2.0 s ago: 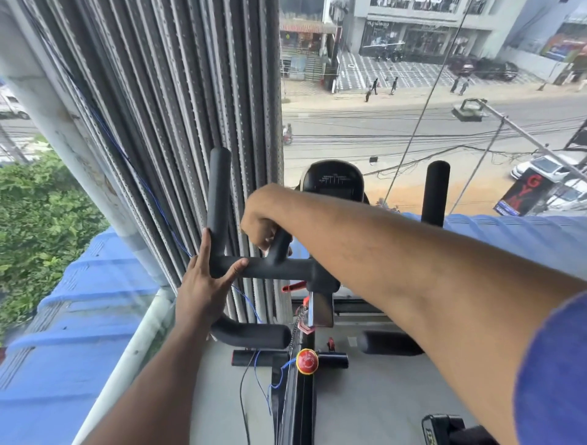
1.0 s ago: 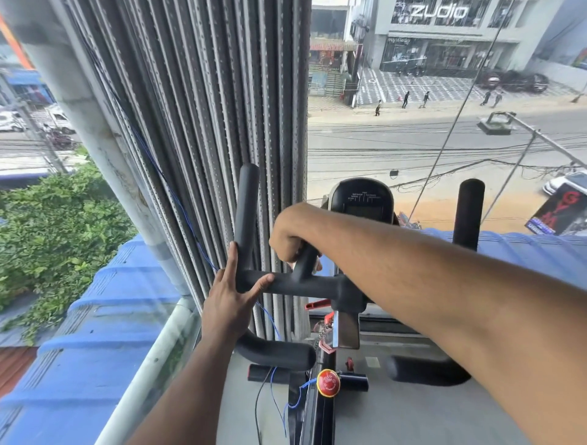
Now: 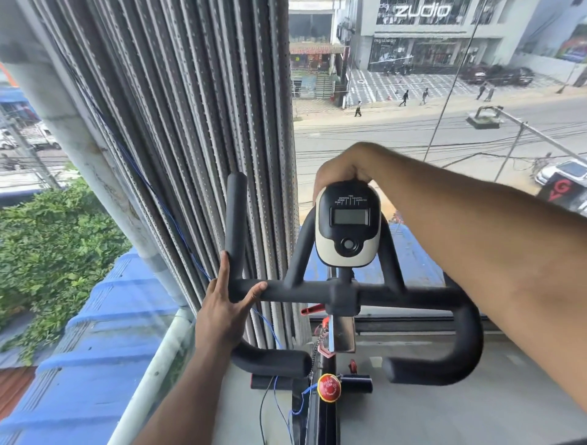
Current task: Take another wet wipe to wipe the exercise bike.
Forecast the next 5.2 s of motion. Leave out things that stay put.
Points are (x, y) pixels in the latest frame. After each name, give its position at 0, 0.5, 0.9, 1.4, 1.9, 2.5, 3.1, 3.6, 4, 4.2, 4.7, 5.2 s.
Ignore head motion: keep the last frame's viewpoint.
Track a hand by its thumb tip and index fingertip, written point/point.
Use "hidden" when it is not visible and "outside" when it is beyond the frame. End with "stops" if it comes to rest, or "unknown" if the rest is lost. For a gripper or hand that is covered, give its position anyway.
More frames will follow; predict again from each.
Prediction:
crumpled white wet wipe: (280, 256) (265, 249) (348, 284) (332, 291) (325, 295) (301, 295) (310, 293) (261, 294) (265, 290) (267, 288) (271, 290) (271, 299)
left hand: (264, 281)/(224, 249) (262, 282)/(225, 248) (262, 281)/(224, 250) (263, 283)/(225, 250) (263, 284)/(224, 249) (264, 283)/(226, 250) (266, 287)/(235, 247) (237, 276)/(226, 250) (241, 280)/(226, 254) (250, 308)/(214, 284) (272, 323)/(210, 298) (260, 338)/(214, 308)
right hand: (322, 207)/(325, 211) (273, 240)/(274, 249) (360, 290)/(352, 279) (338, 302)/(327, 296) (343, 310)/(328, 297) (312, 290)/(303, 297) (325, 297)/(320, 312) (277, 281)/(276, 296) (291, 284)/(288, 302) (276, 278)/(271, 290) (280, 285)/(273, 291) (282, 285)/(278, 294)

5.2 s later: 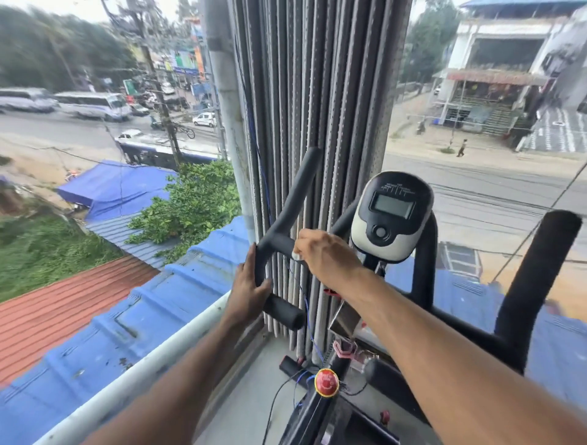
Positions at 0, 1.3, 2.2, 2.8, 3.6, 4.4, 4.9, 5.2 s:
crumpled white wet wipe: (296, 255) (267, 241) (301, 165) (302, 156) (323, 167) (322, 169) (321, 171) (314, 188)
left hand: (274, 281)/(255, 245) (270, 284)/(245, 263) (279, 234)/(262, 215) (287, 235)/(266, 209) (292, 237)/(282, 211) stops
right hand: (309, 248)/(304, 255) (276, 230)/(269, 235) (308, 168)/(304, 170) (312, 146)/(310, 157) (319, 161)/(313, 156) (308, 176)/(302, 172) (317, 167)/(323, 162) (313, 184)/(315, 177)

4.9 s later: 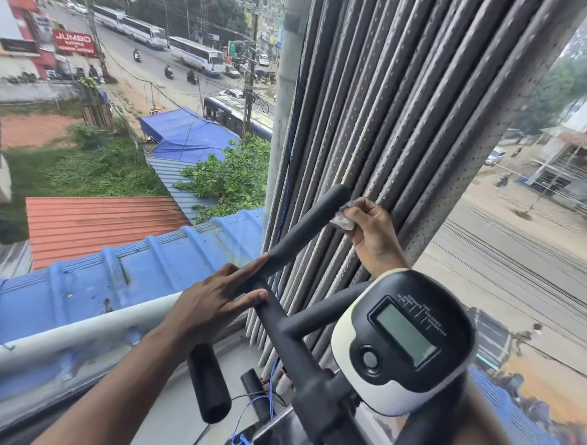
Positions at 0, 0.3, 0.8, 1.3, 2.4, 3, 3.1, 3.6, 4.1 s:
crumpled white wet wipe: (343, 218) (326, 236) (321, 241) (300, 259) (281, 236) (308, 247) (320, 236) (280, 275) (277, 281)
left hand: (262, 295)/(265, 253) (264, 293)/(265, 253) (264, 293)/(267, 253) (257, 309)/(242, 258) (258, 307)/(241, 260) (251, 303)/(235, 261) (252, 304)/(236, 261) (255, 307)/(236, 263) (252, 342)/(208, 284)
right hand: (341, 212)/(349, 209) (326, 231)/(331, 223) (320, 233)/(317, 230) (299, 249)/(294, 246) (288, 231)/(278, 232) (303, 241)/(294, 236) (316, 232)/(307, 226) (280, 276)/(271, 263) (261, 283)/(256, 279)

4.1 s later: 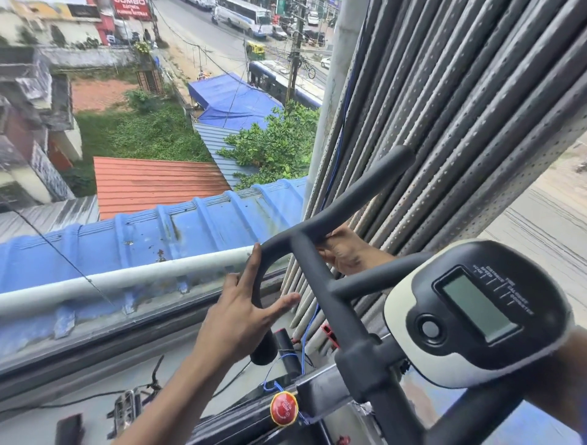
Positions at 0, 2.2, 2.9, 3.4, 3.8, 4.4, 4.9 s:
crumpled white wet wipe: (323, 246) hidden (405, 225) (289, 234) (279, 239) (256, 338) (244, 321)
left hand: (300, 299)/(258, 241) (290, 307)/(249, 247) (288, 304)/(250, 253) (204, 391)/(199, 307) (207, 380)/(218, 305) (295, 248)/(333, 218) (335, 245)/(382, 207)

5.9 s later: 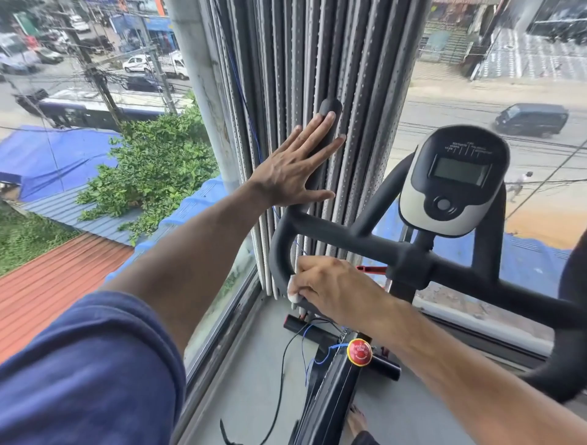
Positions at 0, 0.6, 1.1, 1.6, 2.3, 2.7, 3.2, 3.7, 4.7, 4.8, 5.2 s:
crumpled white wet wipe: (294, 291) (272, 261) (272, 284) (296, 297) (333, 317) (343, 300) (346, 334) (347, 323) (336, 295) (341, 300) (303, 284)
left hand: (335, 192)/(339, 133) (327, 188)/(351, 142) (323, 186)/(345, 145) (322, 185)/(345, 144) (321, 198)/(341, 163) (321, 198)/(337, 166) (317, 199)/(337, 171) (318, 197)/(339, 169) (324, 194)/(335, 173) (327, 194)/(336, 174) (321, 194)/(334, 175)
right hand: (300, 290)/(294, 300) (285, 260)/(276, 263) (283, 272)/(272, 281) (288, 231)/(279, 234) (340, 306)/(331, 311) (357, 297)/(340, 295) (351, 332)/(352, 326) (342, 311)/(335, 302) (343, 311)/(323, 299) (346, 316)/(325, 302) (306, 292)/(298, 284)

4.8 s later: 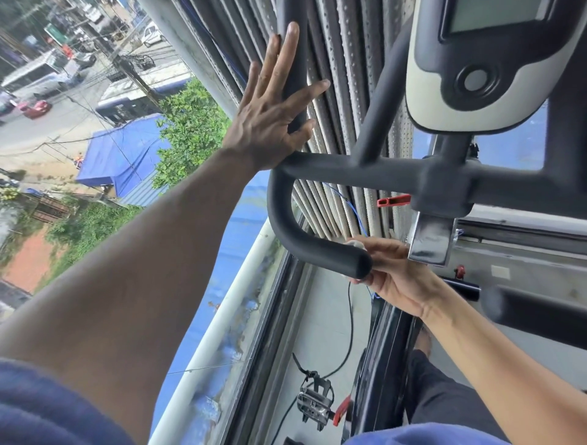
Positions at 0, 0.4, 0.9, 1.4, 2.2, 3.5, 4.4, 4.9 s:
crumpled white wet wipe: (356, 246) (311, 235) (296, 193) hidden hidden (367, 369) outside outside
left hand: (317, 117)/(328, 85) (312, 120)/(325, 88) (311, 116)/(317, 67) (312, 105)/(322, 42) (310, 99)/(316, 41) (315, 402)/(275, 331) outside outside
right hand: (360, 266)/(339, 250) (314, 244)/(306, 237) (286, 199)/(290, 188) (291, 164)/(298, 168) (287, 189)/(294, 183) (373, 369)/(363, 356) outside outside

